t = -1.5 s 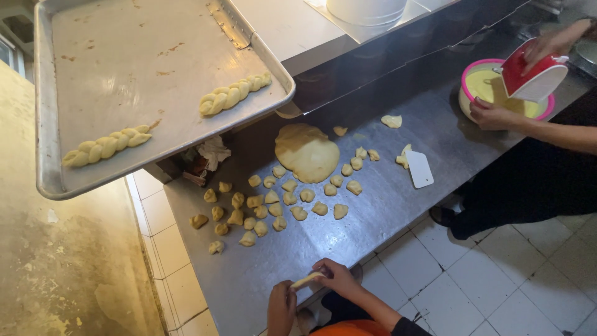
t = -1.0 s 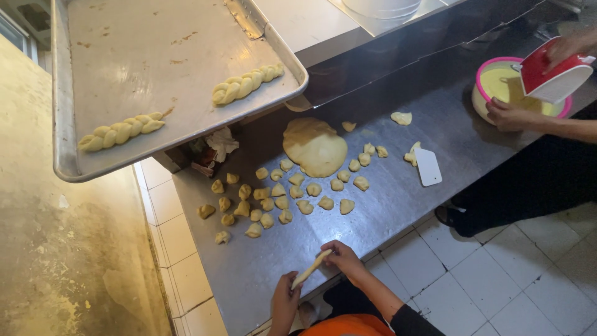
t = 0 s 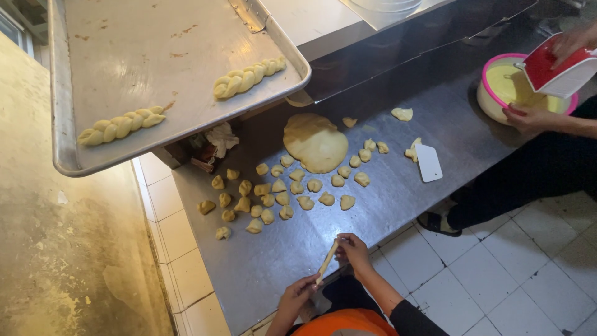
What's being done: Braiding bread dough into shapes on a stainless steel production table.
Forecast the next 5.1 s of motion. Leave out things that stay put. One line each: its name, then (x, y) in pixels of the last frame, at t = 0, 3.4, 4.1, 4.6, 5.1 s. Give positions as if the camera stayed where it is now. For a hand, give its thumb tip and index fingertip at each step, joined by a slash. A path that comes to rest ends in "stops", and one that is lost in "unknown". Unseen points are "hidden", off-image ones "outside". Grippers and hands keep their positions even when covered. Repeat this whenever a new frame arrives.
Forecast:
dough rope: (327, 261) (339, 232) (334, 245) (325, 262) (354, 245)
left hand: (314, 288)/(319, 276) (340, 247)/(343, 246) unknown
right hand: (339, 240)/(337, 237) (348, 236)/(353, 207) (337, 240)/(336, 239) (337, 244)/(337, 243) (371, 228)/(366, 224)

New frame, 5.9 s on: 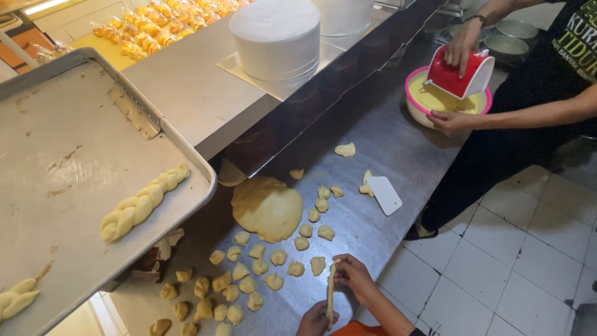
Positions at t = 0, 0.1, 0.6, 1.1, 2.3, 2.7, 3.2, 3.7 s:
dough rope: (331, 291) (330, 292) (336, 288) (333, 293) (325, 286) (329, 288) (334, 291) (353, 298)
left hand: (328, 319)/(331, 303) (331, 321)/(331, 308) (341, 329)/(339, 316) (328, 324)/(335, 317) (325, 315)/(325, 299) (312, 291)/(315, 280) (332, 302)/(341, 303) (343, 319)/(353, 306)
right hand: (338, 265)/(333, 260) (337, 265)/(331, 260) (342, 264)/(337, 260) (342, 266)/(337, 261) (327, 277)/(321, 271) (309, 288)/(302, 285) (343, 278)/(338, 271) (361, 277)/(362, 279)

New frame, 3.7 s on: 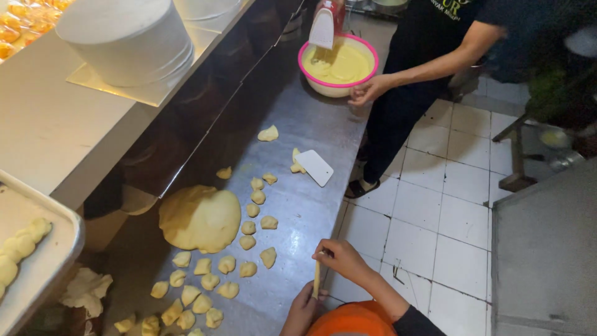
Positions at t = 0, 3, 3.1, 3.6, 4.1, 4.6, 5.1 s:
small dough piece: (247, 269) (350, 241) (351, 250) (336, 262) (317, 267) (314, 259) (290, 284)
small dough piece: (268, 258) (268, 258) (268, 258) (268, 258) (268, 258) (272, 254) (271, 231)
left hand: (314, 299)/(320, 282) (420, 328)/outside (428, 327)/(443, 325) (315, 308)/(317, 296) (283, 286)/(279, 263) (277, 265)/(278, 257) (280, 247)/(283, 233)
right hand: (316, 257)/(318, 259) (359, 234)/(356, 232) (361, 238)/(353, 236) (332, 238)/(331, 259) (308, 246)/(312, 266) (316, 269)/(310, 252) (293, 287)/(287, 284)

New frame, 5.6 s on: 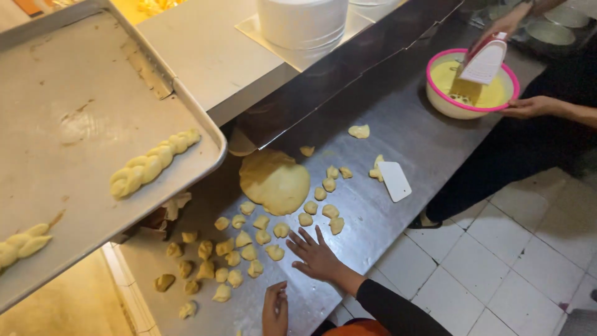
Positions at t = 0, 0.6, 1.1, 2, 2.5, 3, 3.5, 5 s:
small dough piece: (318, 270) (306, 273) hidden hidden hidden hidden hidden (325, 259)
left hand: (284, 298)/(287, 284) (298, 298)/(303, 285) (342, 279)/(329, 258) (316, 273)/(316, 260) (308, 247)/(301, 230) (320, 268)/(316, 246) (320, 252)/(312, 236) (322, 264)/(315, 243)
right hand: (293, 264)/(287, 240) (299, 285)/(300, 254) (326, 286)/(321, 270) (323, 281)/(317, 263) (314, 243)/(318, 223) (326, 265)/(323, 245) (322, 245)/(325, 224) (332, 257)/(327, 237)

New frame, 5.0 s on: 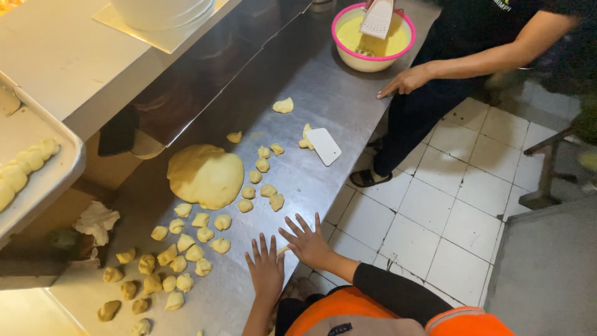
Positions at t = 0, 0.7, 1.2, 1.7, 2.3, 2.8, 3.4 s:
small dough piece: (284, 250) (282, 255) (266, 255) (216, 327) (222, 314) (227, 325) (217, 334)
left hand: (284, 255)/(272, 237) (266, 263)/(267, 260) (242, 263)/(242, 256) (189, 327)/(191, 322) (201, 309)/(201, 302) (214, 319)/(206, 317) (190, 323)/(179, 330)
right hand: (289, 246)/(280, 228) (292, 258)/(288, 250) (291, 254)/(285, 251) (245, 329)/(244, 322) (245, 323)/(242, 317) (248, 330)/(244, 325) (243, 266)/(240, 259)

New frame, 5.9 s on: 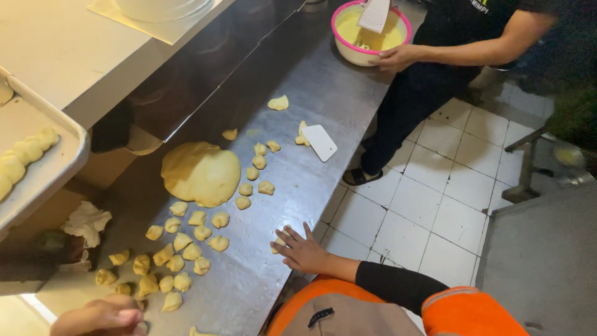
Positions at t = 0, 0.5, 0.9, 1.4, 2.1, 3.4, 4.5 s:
small dough piece: (278, 245) (275, 247) (260, 237) (264, 243) hidden (249, 266) (213, 323)
right hand: (284, 261)/(272, 243) (281, 262)/(271, 239) (249, 245)/(249, 215) (279, 257)/(267, 229) (292, 259)/(285, 238) (269, 263)/(269, 261) (231, 322)/(230, 316)

